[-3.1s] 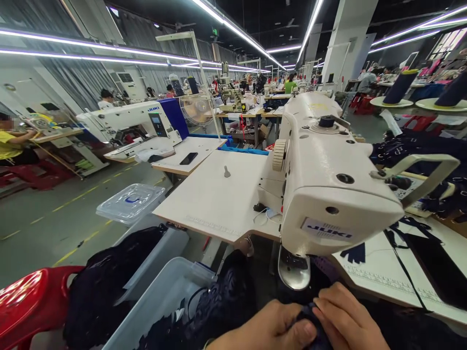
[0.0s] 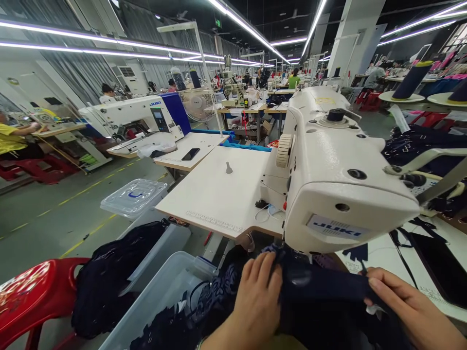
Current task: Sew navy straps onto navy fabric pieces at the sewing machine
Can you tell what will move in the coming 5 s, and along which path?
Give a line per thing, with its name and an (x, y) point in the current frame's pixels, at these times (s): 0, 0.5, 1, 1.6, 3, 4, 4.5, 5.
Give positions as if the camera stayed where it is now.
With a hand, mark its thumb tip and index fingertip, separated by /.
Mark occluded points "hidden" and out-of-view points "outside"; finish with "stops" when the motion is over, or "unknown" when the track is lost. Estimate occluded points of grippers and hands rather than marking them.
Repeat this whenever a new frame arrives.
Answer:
navy lace fabric piece: (310, 284) (308, 295) (312, 300) (310, 300) (295, 260) hidden hidden (298, 313)
left hand: (276, 288)/(281, 268) (283, 279)/(297, 268) (289, 279)/(301, 270) (287, 276)/(298, 265) (272, 252)/(277, 239) (214, 276)/(207, 284) (180, 247)/(181, 251) (278, 271)/(276, 278)
right hand: (355, 274)/(355, 285) (310, 259)/(315, 263) (312, 259)/(304, 253) (309, 255)/(305, 266) (313, 255)/(306, 256) unknown

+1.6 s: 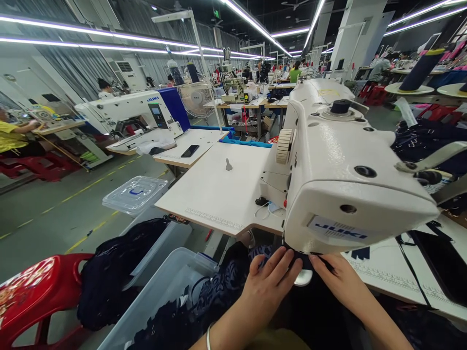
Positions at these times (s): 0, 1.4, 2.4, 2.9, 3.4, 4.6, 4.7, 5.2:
navy lace fabric piece: (310, 299) (295, 259) hidden hidden (297, 313) (316, 327) (313, 331) (320, 332)
left hand: (287, 275)/(298, 264) (272, 251)/(277, 237) (213, 274)/(206, 282) (179, 245)/(179, 249) (278, 271)/(275, 278) (301, 298)/(300, 302) (300, 301)/(303, 304) (313, 309)/(310, 296)
right hand: (310, 254)/(306, 264) (313, 254)/(306, 255) unknown

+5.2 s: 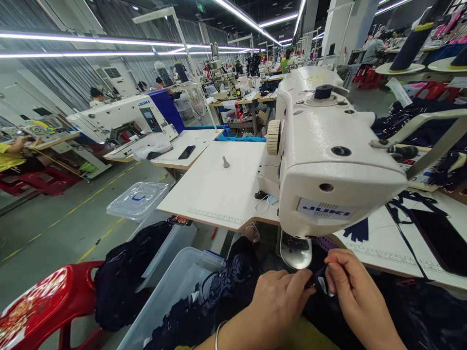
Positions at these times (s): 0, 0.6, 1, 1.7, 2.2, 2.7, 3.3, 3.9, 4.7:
navy lace fabric piece: (320, 309) (300, 292) (309, 299) (312, 303) (314, 305) (311, 308) (304, 278) (312, 279) (311, 277)
navy strap: hidden hidden (304, 279) (323, 277) (341, 305) (343, 298) (309, 246) hidden hidden
left hand: (312, 290)/(309, 278) (288, 279)/(292, 276) (309, 290)/(304, 281) (307, 293)/(310, 296) (309, 294)/(311, 289) (312, 296)/(313, 294) (297, 273)/(306, 260) (303, 268)/(303, 253) (306, 268)/(302, 246)
right hand: (331, 264)/(324, 269) (318, 289)/(310, 288) (309, 279)/(304, 279) (314, 285)/(313, 288) (317, 294)/(321, 303) (320, 297)/(317, 304) (305, 250)/(309, 249) (307, 231)/(299, 228) (306, 226)/(301, 223)

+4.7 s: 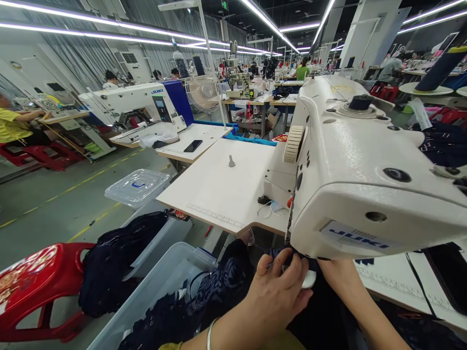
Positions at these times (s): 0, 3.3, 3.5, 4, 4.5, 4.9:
navy lace fabric piece: (317, 301) (252, 269) (213, 294) stops
navy lace fabric piece: hidden outside outside (312, 308) (290, 304) (309, 306)
left hand: (310, 288)/(307, 263) (234, 235)/(234, 244) (300, 298)/(307, 328) unknown
right hand: (312, 241)/(306, 237) outside (419, 345)/(399, 336) (309, 306)/(313, 297) (309, 321)/(301, 308) (314, 262)/(319, 272)

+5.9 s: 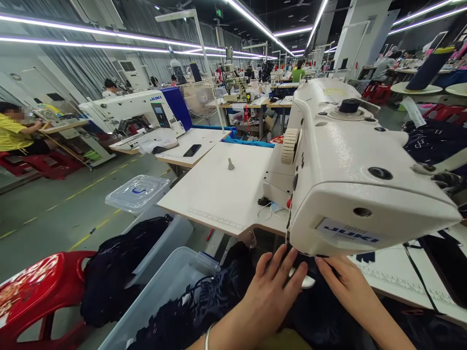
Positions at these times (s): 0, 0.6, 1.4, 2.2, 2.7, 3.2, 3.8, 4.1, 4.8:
navy lace fabric piece: (314, 306) (315, 304) (313, 297) (297, 293) (319, 314) (315, 307) (309, 297) (321, 298) (330, 295)
left hand: (299, 286)/(305, 265) (298, 285)/(304, 265) (299, 287)/(299, 263) (238, 254)/(249, 248) (297, 297)/(311, 278) (288, 283)/(302, 266) (287, 281)/(298, 264) (286, 279)/(301, 261) (294, 280)/(314, 263)
right hand: (317, 261)/(311, 264) (316, 259)/(311, 264) (318, 256)/(315, 249) (331, 280)/(325, 280) (314, 261)/(316, 265) (316, 252)/(315, 253) (315, 250)/(311, 251) (342, 244)/(341, 253) (362, 228)/(367, 236)

